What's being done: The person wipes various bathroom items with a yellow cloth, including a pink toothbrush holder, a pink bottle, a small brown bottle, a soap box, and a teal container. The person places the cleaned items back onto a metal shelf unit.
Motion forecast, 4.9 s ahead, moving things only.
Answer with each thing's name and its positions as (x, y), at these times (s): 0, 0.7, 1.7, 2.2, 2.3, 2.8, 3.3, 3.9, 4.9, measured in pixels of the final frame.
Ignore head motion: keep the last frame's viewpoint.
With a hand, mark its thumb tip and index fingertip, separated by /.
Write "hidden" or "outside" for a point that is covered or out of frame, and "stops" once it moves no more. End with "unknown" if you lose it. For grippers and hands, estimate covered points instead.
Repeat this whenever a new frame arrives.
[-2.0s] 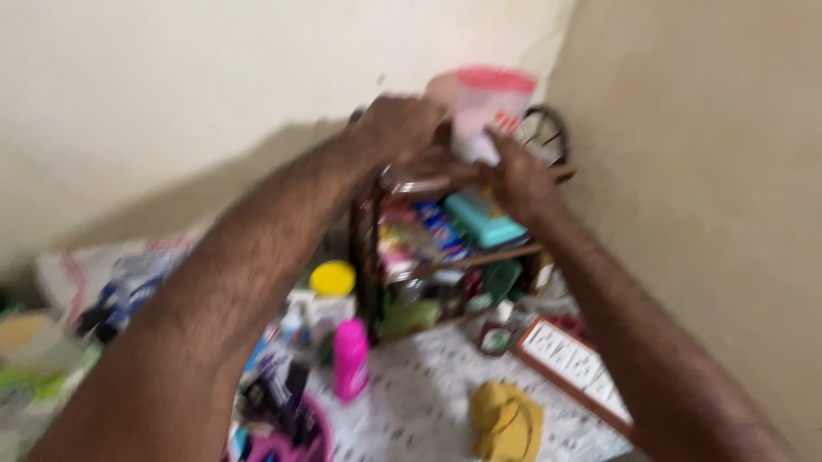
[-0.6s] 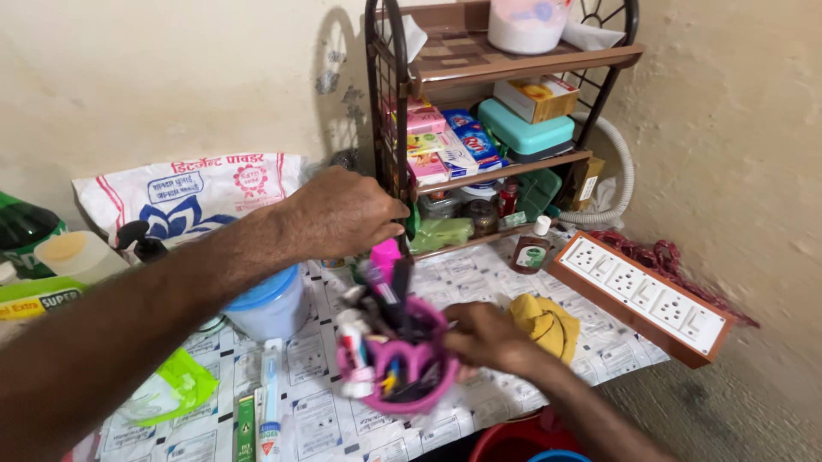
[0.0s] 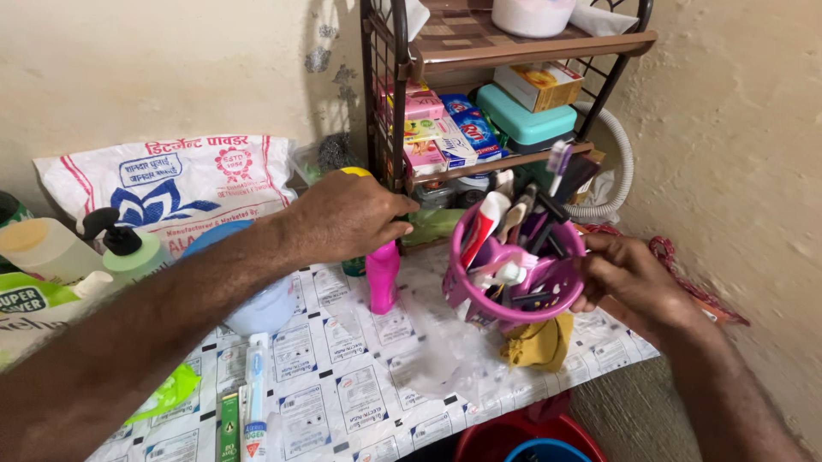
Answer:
pink toothbrush holder with brushes and toothpaste: (516, 267) (425, 322) (452, 290) (447, 295) (446, 298) (441, 299) (444, 285) (454, 284) (450, 282)
yellow cloth: (539, 343) (539, 343) (539, 343) (539, 343) (539, 343) (539, 343) (539, 343) (539, 343) (496, 306)
left hand: (411, 234)/(411, 213) (361, 267)/(363, 236) (387, 256)/(379, 221) (424, 276)/(412, 243) (420, 274)/(414, 243) (415, 273)/(399, 236) (420, 278)/(414, 257) (419, 270)/(410, 234) (431, 249)/(427, 237)
right hand: (578, 265)/(554, 262) (477, 309)/(464, 315) (507, 273)/(512, 261) (440, 260)/(466, 193) (432, 272)/(455, 193) (435, 270)/(471, 194) (455, 273)/(514, 212) (478, 287)/(506, 243) (498, 292)/(498, 282)

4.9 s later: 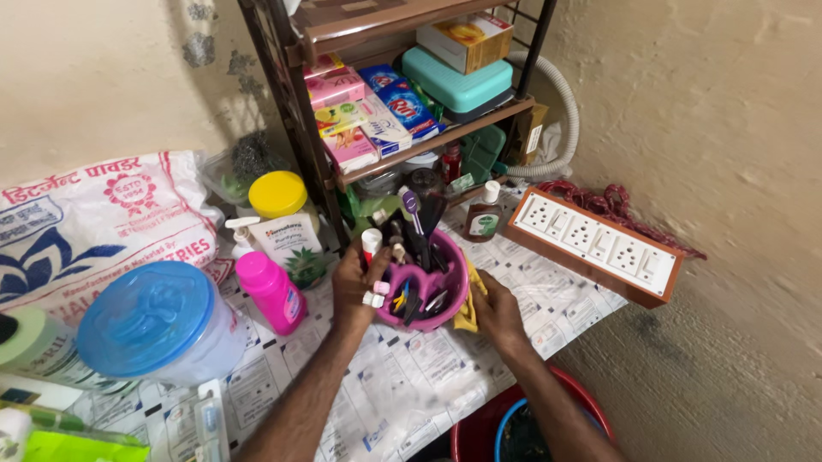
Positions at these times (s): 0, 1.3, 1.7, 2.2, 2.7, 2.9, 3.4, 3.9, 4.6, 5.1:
pink toothbrush holder with brushes and toothpaste: (417, 280) (405, 273) (411, 271) (408, 270) (408, 273) (407, 273) (410, 272) (410, 272) (430, 270) (430, 266)
yellow cloth: (470, 300) (459, 263) (463, 289) (474, 282) (471, 331) (471, 331) (466, 306) (449, 320) (484, 280) (479, 315)
left hand: (388, 250)/(382, 236) (379, 268)/(364, 260) (391, 261)/(372, 235) (386, 264)/(367, 239) (388, 266)/(366, 239) (385, 265)/(366, 237) (388, 265)/(370, 238) (388, 264)/(368, 240) (386, 267)/(396, 242) (389, 263)/(399, 241)
right hand: (470, 278)/(469, 266) (466, 267)/(470, 244) (473, 284)/(486, 265) (478, 285)/(489, 253) (442, 278)/(442, 264) (453, 257)/(457, 244) (461, 329)/(470, 287) (452, 309)/(469, 283) (481, 276)/(494, 250) (482, 306)/(501, 292)

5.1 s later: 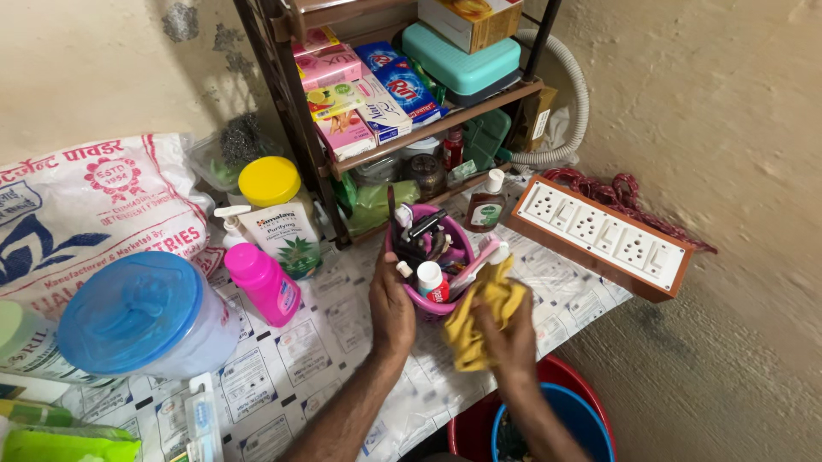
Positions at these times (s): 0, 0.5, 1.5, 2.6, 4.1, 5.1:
pink toothbrush holder with brushes and toothpaste: (430, 259) (434, 255) (427, 260) (434, 288) (448, 278) (449, 275)
yellow cloth: (482, 314) (453, 351) (528, 295) (515, 280) (507, 357) (520, 403)
left hand: (386, 257)/(397, 233) (389, 254)/(399, 233) (443, 294)/(397, 249) (389, 271)/(402, 242) (397, 277)/(387, 240) (408, 285)/(403, 259)
right hand: (484, 303)/(504, 288) (445, 371)/(454, 336) (489, 308)/(498, 277) (470, 259)/(465, 255) (507, 337)/(518, 308) (517, 369)/(517, 334)

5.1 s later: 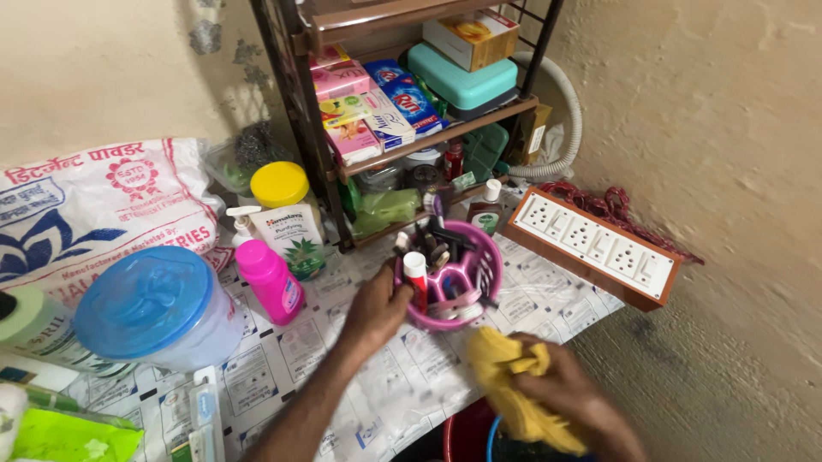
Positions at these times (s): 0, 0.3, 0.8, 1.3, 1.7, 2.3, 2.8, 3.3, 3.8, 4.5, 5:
pink toothbrush holder with brushes and toothpaste: (451, 276) (451, 305) (419, 308) (423, 307) (435, 305) (439, 310) (443, 312) (450, 296) (484, 153) outside outside
yellow cloth: (516, 385) (545, 273) (495, 278) (500, 317) (499, 318) (498, 307) (513, 325) (513, 263) stops
left hand: (411, 285)/(407, 261) (402, 272)/(418, 261) (405, 269)/(400, 265) (406, 260)/(403, 257) (410, 262)/(412, 253) (411, 262)/(416, 248) (411, 264)/(416, 246) (401, 262)/(406, 254) (402, 115)/(406, 140) outside outside
right hand: (515, 367)/(516, 335) (546, 274)/(545, 241) (458, 253)/(450, 235) (452, 289)/(445, 272) (459, 284)/(455, 274) (464, 285)/(459, 280) (498, 309)/(488, 284) (523, 320)/(528, 245) (480, 239)/(609, 65) outside outside

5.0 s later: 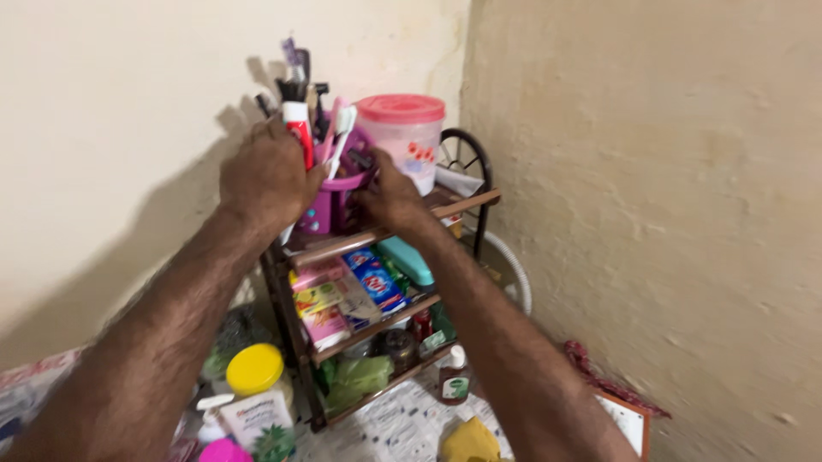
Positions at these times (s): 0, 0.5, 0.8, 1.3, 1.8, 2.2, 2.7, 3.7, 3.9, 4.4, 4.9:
pink toothbrush holder with brushes and toothpaste: (331, 180) (328, 177) (324, 174) (322, 173) (322, 170) (314, 209) stops
yellow cloth: (470, 443) (470, 443) (470, 443) (470, 443) (470, 443) (470, 443) (470, 443) outside outside (367, 460) outside
pink bottle: (225, 453) (225, 453) (225, 453) (225, 453) (225, 453) (225, 453) (225, 453) outside outside outside (380, 453)
left hand: (326, 168)/(271, 130) (327, 191)/(260, 123) (316, 192)/(256, 129) (319, 196)/(257, 125) (320, 199)/(260, 126) (332, 200)/(262, 121) (338, 456)/(333, 422) outside/(217, 460) outside/(295, 439) (378, 459)/(379, 423) outside/(383, 429)
right hand: (353, 199)/(368, 151) (346, 207)/(382, 147) (345, 213)/(376, 148) (339, 212)/(368, 146) (337, 205)/(352, 142) (339, 190)/(344, 154) (419, 457)/(409, 416) outside outside outside/(372, 416) (406, 446)/(408, 425)

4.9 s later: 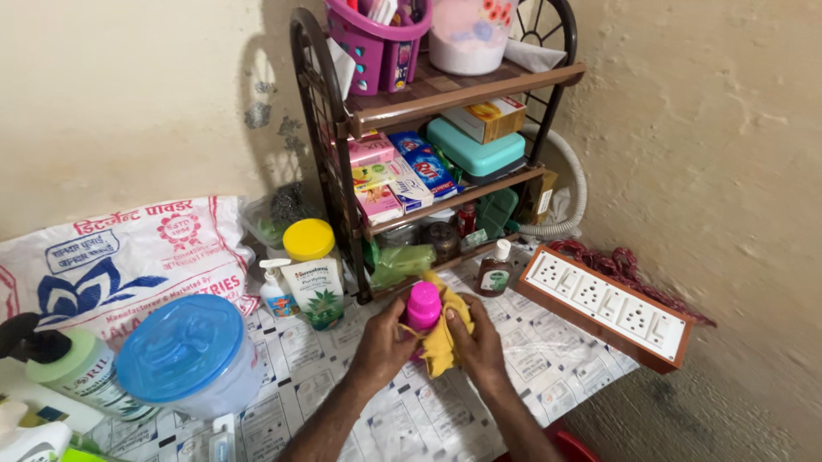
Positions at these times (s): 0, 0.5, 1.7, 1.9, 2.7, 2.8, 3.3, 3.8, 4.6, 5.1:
yellow cloth: (444, 329) (444, 341) (439, 325) (445, 325) (426, 351) (426, 326) (418, 337) (410, 344) (440, 324) (428, 331)
pink bottle: (423, 314) (422, 312) (416, 310) (421, 320) (406, 319) (403, 313) (401, 308) (393, 308) (404, 304) (406, 299)
left hand: (432, 337)/(428, 293) (432, 298)/(432, 262) (414, 312)/(432, 278) (416, 316)/(431, 284) (409, 318)/(418, 286) (409, 318)/(418, 286) (403, 318)/(414, 285) (403, 319)/(411, 289) (405, 315)/(419, 285) (405, 311)/(416, 275)
right hand: (448, 311)/(450, 296) (440, 338)/(450, 305) (433, 332)/(431, 294) (442, 332)/(439, 294) (415, 348)/(424, 325) (425, 326)/(433, 305) (406, 344)/(419, 313) (404, 346)/(419, 311) (421, 325)/(425, 275) (413, 333)/(423, 286)

